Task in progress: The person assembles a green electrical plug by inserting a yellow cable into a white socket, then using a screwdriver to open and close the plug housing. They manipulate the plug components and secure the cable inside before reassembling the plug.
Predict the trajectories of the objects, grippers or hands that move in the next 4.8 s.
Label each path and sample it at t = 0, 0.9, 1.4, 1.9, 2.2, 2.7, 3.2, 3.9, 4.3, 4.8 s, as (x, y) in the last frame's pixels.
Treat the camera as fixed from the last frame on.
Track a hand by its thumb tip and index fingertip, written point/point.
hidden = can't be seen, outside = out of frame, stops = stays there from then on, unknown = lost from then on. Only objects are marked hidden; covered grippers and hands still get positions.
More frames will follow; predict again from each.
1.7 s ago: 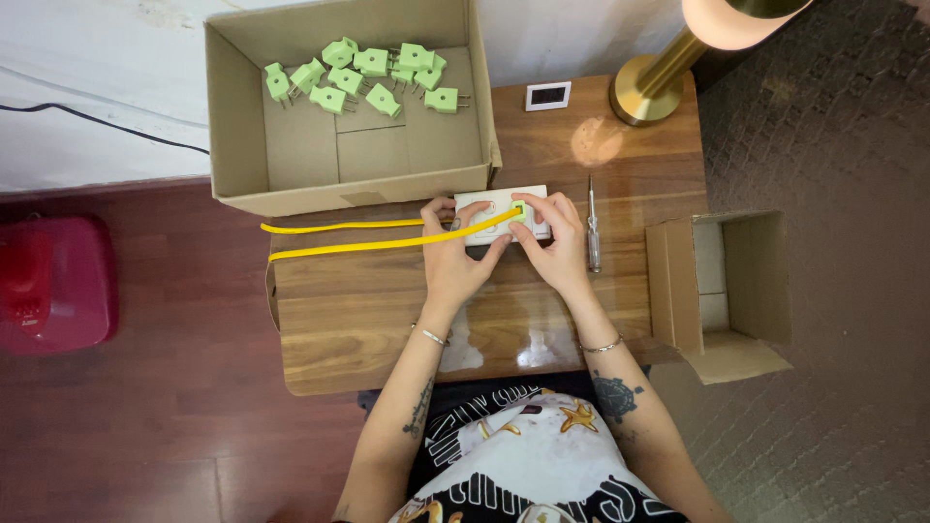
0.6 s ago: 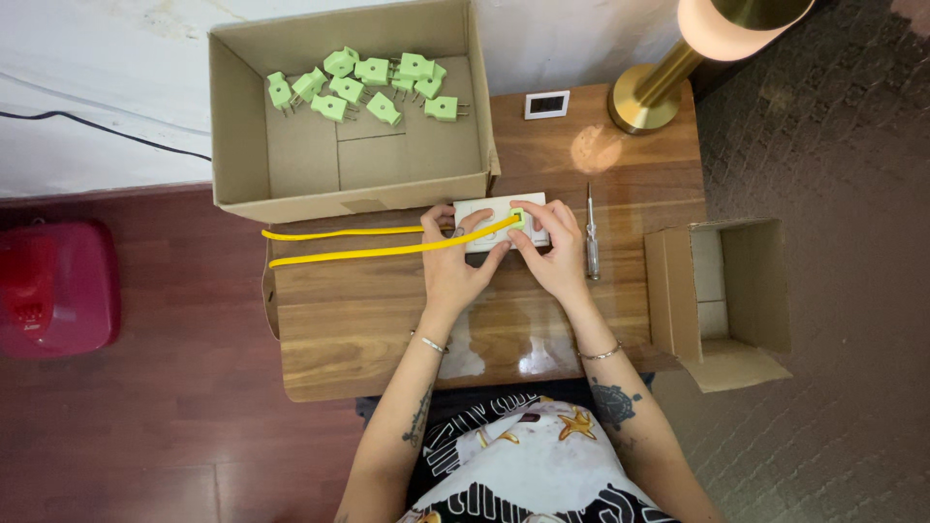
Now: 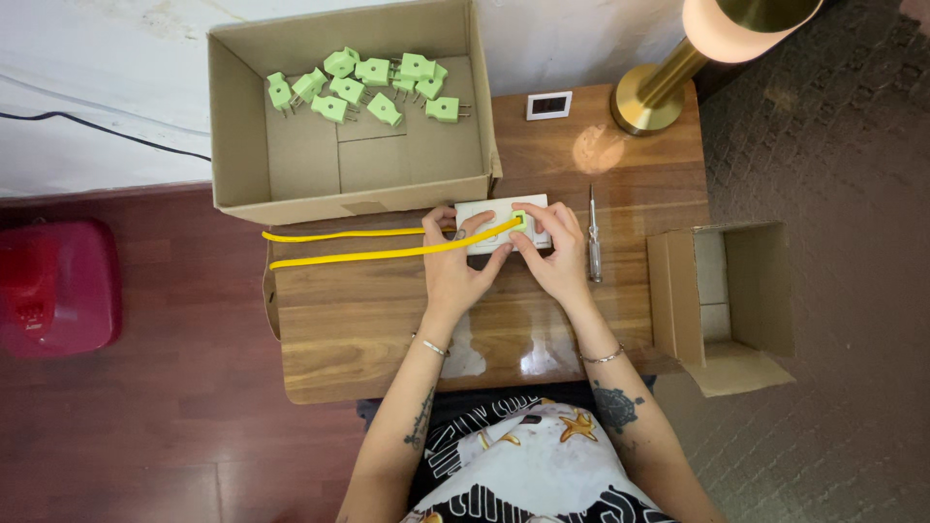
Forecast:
left hand: (510, 249)/(489, 215) (509, 247)/(490, 215) (510, 245)/(495, 212) (490, 231)/(479, 212) (493, 234)/(477, 213) (492, 233)/(470, 213) (495, 234)/(469, 213) (494, 232)/(467, 211) (497, 235)/(471, 209) (509, 242)/(474, 211)

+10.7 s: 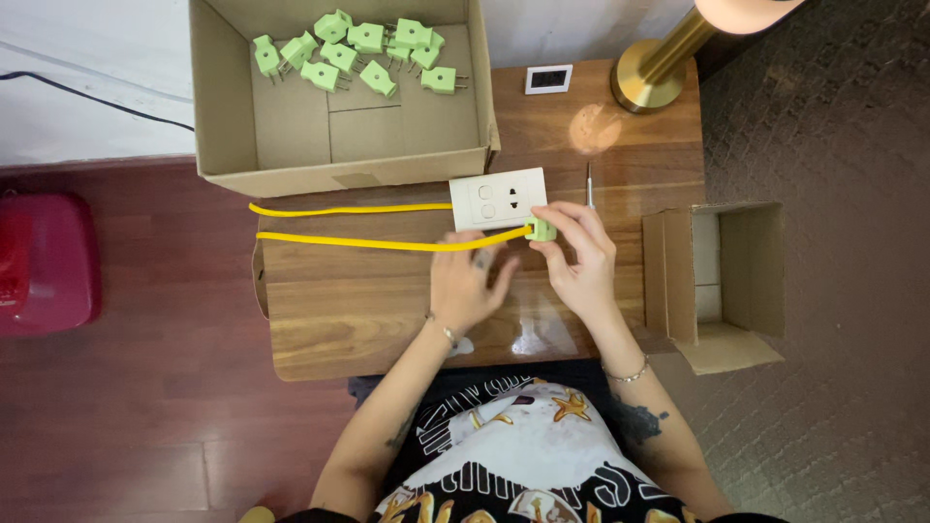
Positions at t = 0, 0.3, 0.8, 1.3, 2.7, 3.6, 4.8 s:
green electrical plug: (541, 230) (520, 260) (520, 269) (515, 261) (513, 259) stops
yellow cable: (392, 245) (378, 260) stops
clear-handled screwdriver: (589, 192) (589, 192) (589, 192) (594, 215) (549, 234) (543, 230) (518, 258)
left hand: (515, 265)/(502, 246) (515, 301)/(518, 295) (511, 274)/(511, 264) (513, 272)/(503, 260) (513, 271)/(507, 252) (513, 270)/(508, 251) (504, 273)/(502, 261)
right hand: (529, 239)/(534, 213) (514, 272)/(523, 247) (517, 279)/(513, 259) (574, 232)/(592, 224) (530, 249)/(550, 243) (526, 244)/(534, 230) (502, 267)/(500, 260)

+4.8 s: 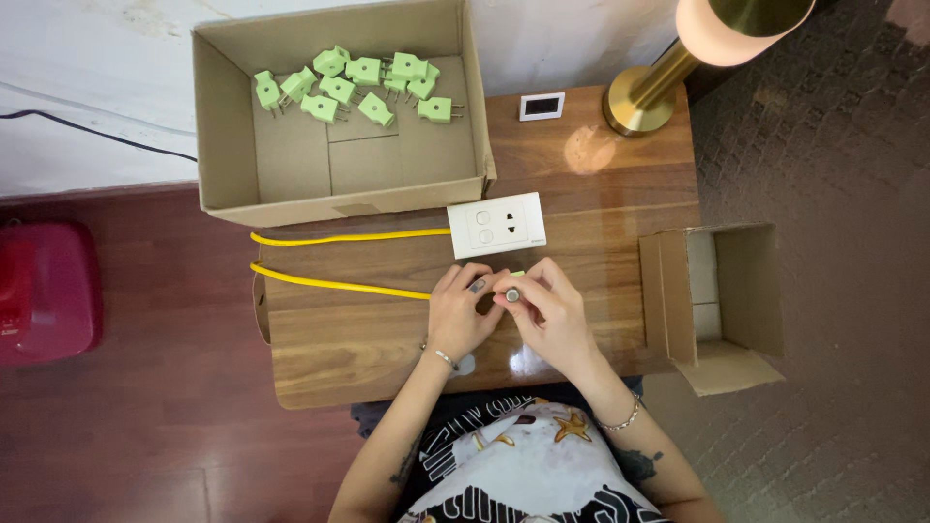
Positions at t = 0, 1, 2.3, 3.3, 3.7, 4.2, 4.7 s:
right hand: (500, 294)/(497, 287) (525, 291)/(512, 288) (501, 313)/(516, 287) (504, 309)/(514, 290) (525, 290)/(504, 270) (513, 296)/(513, 282) (508, 301)/(515, 269)

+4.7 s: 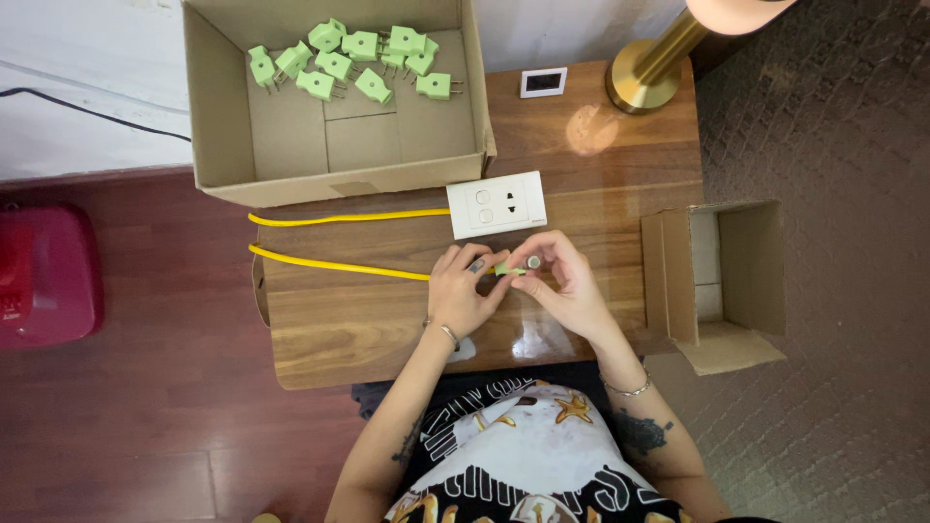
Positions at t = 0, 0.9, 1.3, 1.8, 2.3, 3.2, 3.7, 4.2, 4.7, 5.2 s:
clear-handled screwdriver: (529, 264) (533, 272) (523, 268) (522, 283) (526, 273) (595, 212) (587, 209) stops
right hand: (509, 280)/(517, 247) (510, 283)/(521, 260) (523, 271)/(506, 259) (500, 292)/(513, 274) (512, 279)/(516, 265) (595, 229)/(600, 233) (538, 270)/(533, 260) unknown

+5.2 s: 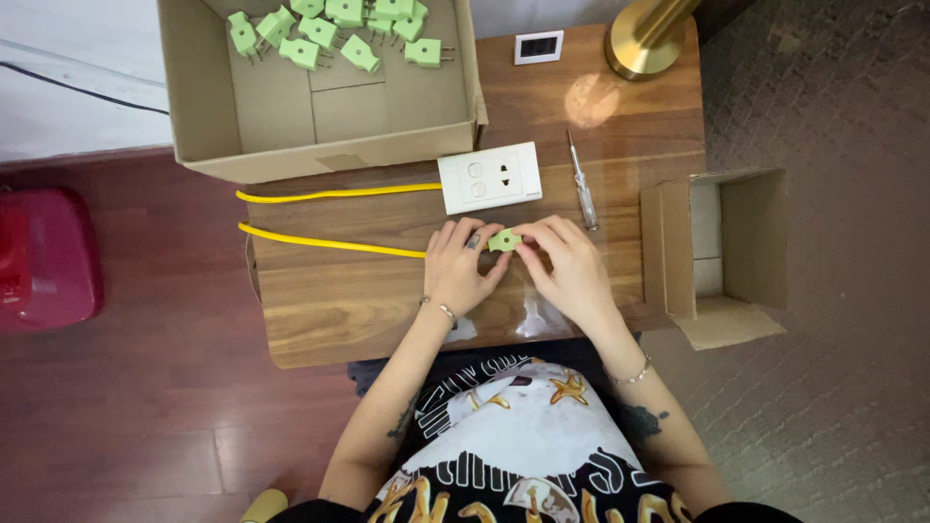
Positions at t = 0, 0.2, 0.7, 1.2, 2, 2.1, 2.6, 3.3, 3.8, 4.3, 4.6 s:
left hand: (506, 256)/(500, 231) (506, 256)/(501, 231) (506, 268)/(502, 244) (499, 266)/(500, 238) (481, 260)/(481, 259) stops
right hand: (518, 248)/(513, 236) (523, 236)/(516, 225) (533, 234)/(521, 228) (508, 263)/(509, 243) (508, 266)/(508, 240) (509, 267)/(509, 241) (534, 233)/(527, 219) (532, 236)/(517, 228) (527, 238)/(518, 228) (543, 235)/(532, 225) (539, 237)/(532, 229)

